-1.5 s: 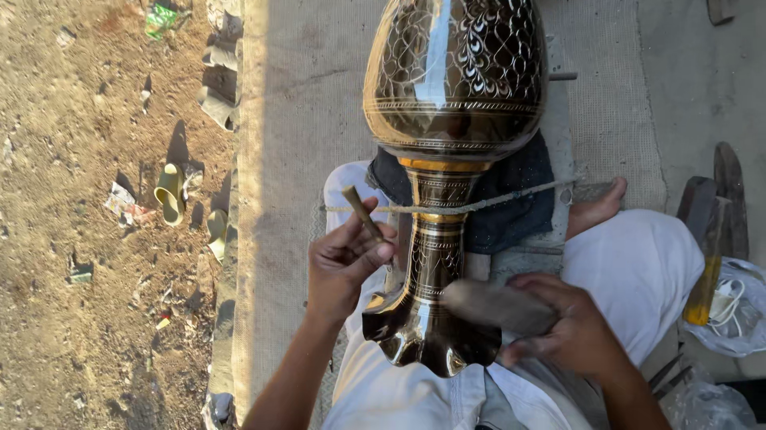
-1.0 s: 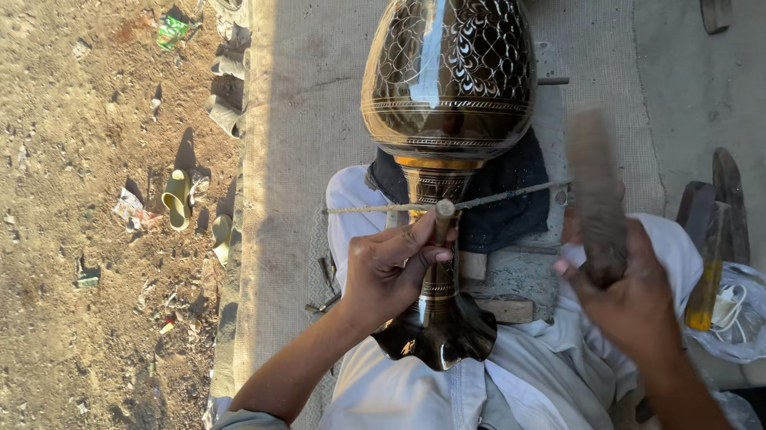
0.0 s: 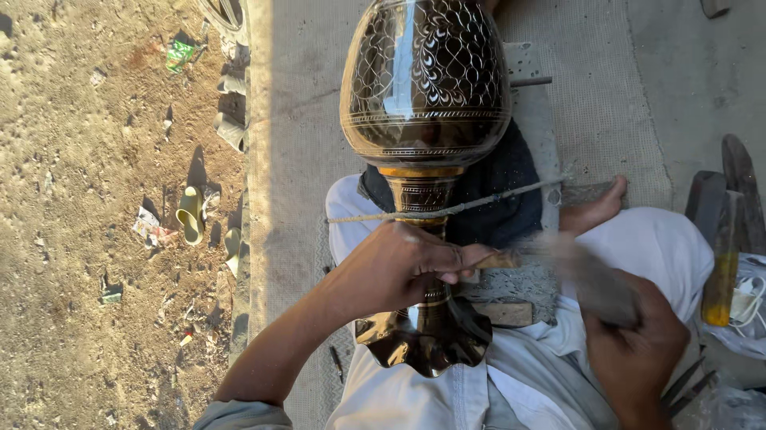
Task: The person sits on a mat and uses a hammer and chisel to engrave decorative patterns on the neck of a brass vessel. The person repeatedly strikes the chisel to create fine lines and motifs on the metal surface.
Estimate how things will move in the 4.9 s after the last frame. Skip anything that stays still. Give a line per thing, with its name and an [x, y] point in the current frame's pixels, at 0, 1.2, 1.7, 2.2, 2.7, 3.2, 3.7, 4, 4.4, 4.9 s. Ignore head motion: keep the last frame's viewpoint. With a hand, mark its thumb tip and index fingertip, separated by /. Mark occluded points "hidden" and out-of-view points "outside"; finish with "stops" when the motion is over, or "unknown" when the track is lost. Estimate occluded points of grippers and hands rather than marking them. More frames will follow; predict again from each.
wooden-handled engraving chisel: [488, 260] [422, 233] [436, 234] [408, 238] [415, 243] [478, 260] [481, 306] [424, 235] [426, 236] [407, 241]
wooden mallet stick: [586, 281] [589, 233] [538, 151] [499, 115] [499, 196] [694, 242] [680, 365] [576, 239] [521, 181] [475, 181]
left hand: [429, 280]/[463, 274] [423, 254]/[425, 214] [416, 249]/[430, 217] [417, 257]/[414, 225] [416, 261]/[420, 225] [428, 281]/[456, 270] [438, 298]/[479, 296] [418, 256]/[424, 224] [421, 253]/[423, 228] [413, 259]/[409, 229]
right hand: [581, 288]/[602, 277] [587, 273]/[607, 245] [576, 201]/[553, 172] [570, 185]/[545, 164] [605, 201]/[546, 167] [603, 259]/[620, 230] [581, 304]/[602, 309] [580, 272]/[597, 247] [589, 208]/[544, 190] [582, 199]/[526, 187]

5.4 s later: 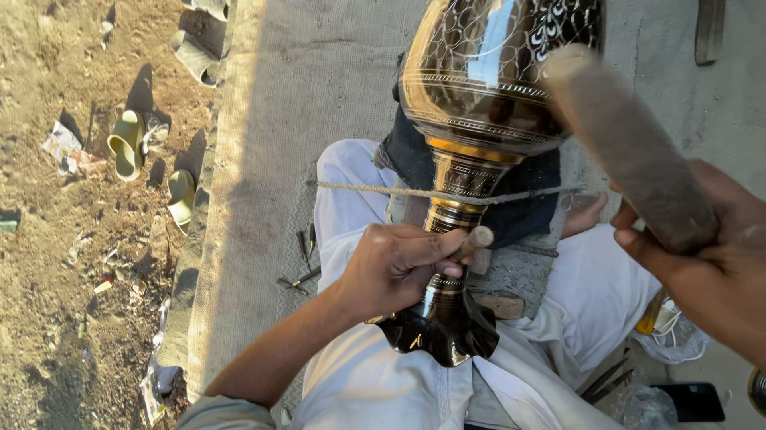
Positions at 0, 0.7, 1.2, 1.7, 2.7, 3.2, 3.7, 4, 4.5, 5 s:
wooden-handled engraving chisel: [468, 246] [446, 238] [447, 245] [429, 220] [447, 245] [450, 241] [479, 249] [496, 271] [483, 304] [470, 253]
wooden mallet stick: [632, 149] [589, 249] [539, 220] [588, 209] [524, 212] [550, 200] [575, 225] [521, 288] [522, 335] [519, 275]
left hand: [438, 258]/[471, 233] [443, 254]/[467, 224] [438, 257]/[461, 230] [441, 254]/[443, 199] [447, 261]/[463, 231] [450, 256]/[464, 232] [442, 266]/[485, 243] [457, 286]/[487, 272] [431, 288]/[485, 296] [442, 268]/[482, 239]
right hand: [620, 229]/[626, 192] [611, 271]/[623, 250] [620, 241]/[587, 197] [602, 263]/[623, 228] [601, 246]/[592, 204] [613, 248]/[605, 188] [583, 276]/[596, 247] [536, 322]/[547, 300] [525, 325]/[547, 313] [544, 312]/[556, 285]

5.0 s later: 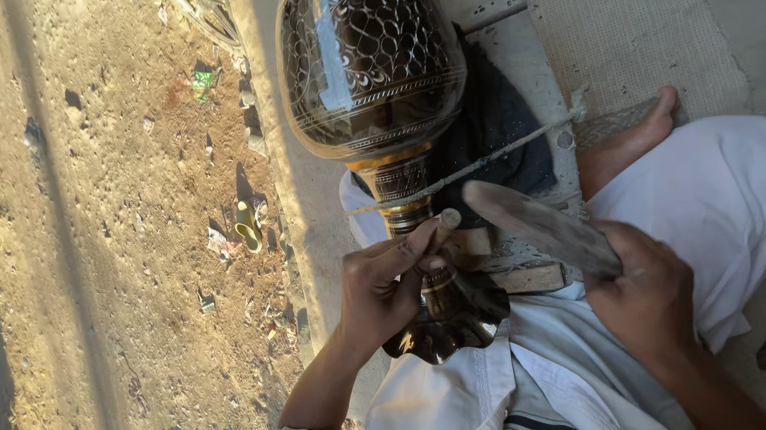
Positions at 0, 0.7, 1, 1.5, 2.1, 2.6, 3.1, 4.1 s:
wooden-handled engraving chisel: [439, 235] [413, 250] [425, 241] [409, 240] [418, 246] [399, 245] [352, 207] [385, 189]
wooden mallet stick: [545, 229] [477, 201] [485, 153] [509, 194] [487, 189] [504, 166] [597, 79] outside
left hand: [421, 259]/[438, 219] [419, 255]/[415, 224] [415, 257]/[420, 225] [418, 257]/[416, 220] [417, 261]/[419, 226] [411, 253]/[417, 247] [386, 232]/[375, 212] [398, 215]/[380, 175]
right hand: [594, 262]/[593, 226] [579, 217]/[566, 161] [601, 195]/[563, 135] [626, 220]/[591, 162] [593, 213]/[563, 160] [574, 186]/[539, 145] [600, 186]/[616, 139] [554, 107]/[542, 67]

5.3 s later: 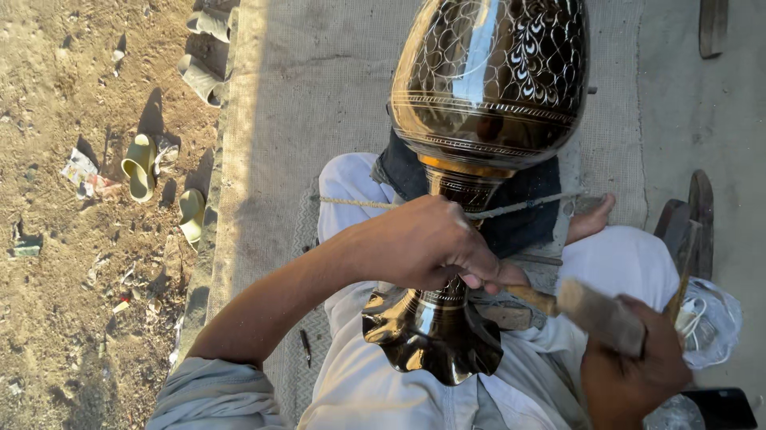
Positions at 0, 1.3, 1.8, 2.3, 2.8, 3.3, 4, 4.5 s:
wooden-handled engraving chisel: [517, 291] [457, 223] [453, 224] [501, 241] [523, 290] [514, 295] [477, 239] [455, 242]
wooden mallet stick: [602, 318] [658, 119] [553, 197] [591, 225] [692, 350] [655, 336] [565, 209] [630, 152]
left hand: [469, 278]/[509, 285] [446, 241]/[458, 206] [447, 241]/[462, 214] [448, 259]/[500, 233] [471, 284]/[524, 280] [462, 280]/[516, 284] [443, 255]/[473, 226] [450, 262]/[458, 227]
right hand: [603, 313]/[619, 304] [617, 207]/[621, 177] [661, 238]/[612, 203] [621, 254]/[626, 219] [608, 311]/[639, 305] [615, 318]/[624, 322] [624, 247]/[612, 207] [630, 214]/[635, 188]

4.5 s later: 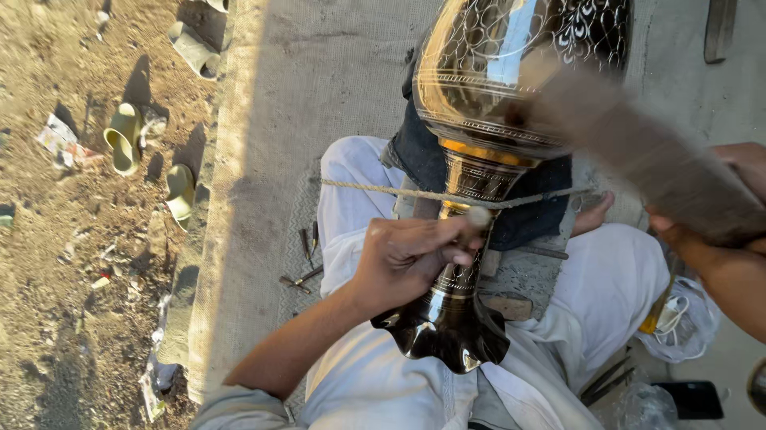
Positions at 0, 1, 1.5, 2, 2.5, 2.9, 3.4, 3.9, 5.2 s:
wooden-handled engraving chisel: [470, 231] [530, 288] [522, 296] [484, 237] [463, 222] [472, 237] [415, 222] [366, 219] [475, 230]
wooden mallet stick: [646, 149] [722, 357] [727, 355] [629, 228] [600, 125] [569, 194] [560, 277] [471, 344] [572, 210]
left hand: [463, 250]/[476, 215] [483, 281]/[529, 281] [481, 281]/[524, 287] [465, 248]/[490, 225] [458, 239]/[472, 226] [460, 255]/[475, 235] [424, 247]/[428, 225] [389, 257]/[388, 224] [454, 249]/[487, 216]
right hand: [640, 211]/[648, 186] [636, 306]/[665, 306] [652, 309]/[674, 306] [661, 246]/[687, 222] [621, 192]/[614, 167] [621, 217]/[599, 193] [631, 307]/[629, 268] [489, 355]/[490, 312] [608, 257]/[635, 216]

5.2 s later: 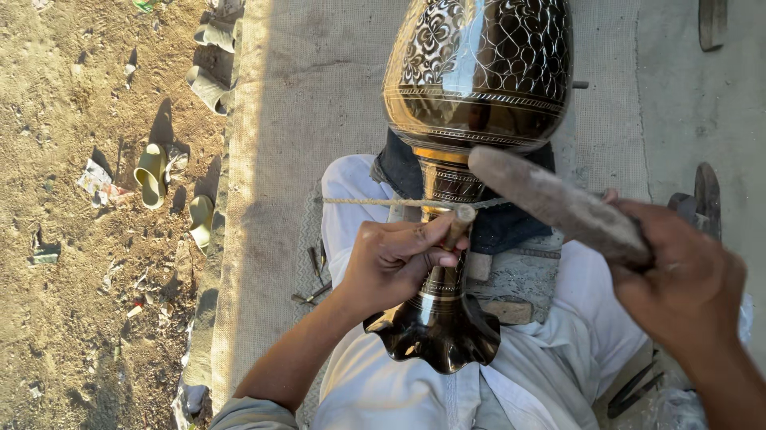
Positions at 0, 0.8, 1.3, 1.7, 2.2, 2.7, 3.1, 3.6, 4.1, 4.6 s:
wooden-handled engraving chisel: [456, 232] [421, 229] [443, 242] [503, 260] [507, 308] [486, 246] [468, 244] [432, 247] [451, 253] [506, 289]
wooden mallet stick: [560, 207] [508, 182] [522, 206] [583, 263] [616, 357] [562, 253] [653, 151] [508, 208] [523, 212] [678, 330]
left hand: [441, 253]/[463, 217] [436, 256]/[437, 220] [436, 254]/[456, 221] [454, 275]/[497, 262] [463, 297]/[502, 298] [439, 267]/[489, 233] [432, 263]/[470, 230] [439, 266]/[449, 237] [441, 263]/[460, 244] [439, 300]/[483, 288]
right hand: [602, 251]/[623, 207] [636, 224]/[598, 193] [627, 224]/[585, 184] [613, 286]/[628, 263] [585, 315]/[617, 308] [584, 287]/[601, 262] [600, 239]/[600, 208] [612, 239]/[597, 215] [614, 237]/[585, 201] [592, 308]/[619, 300]

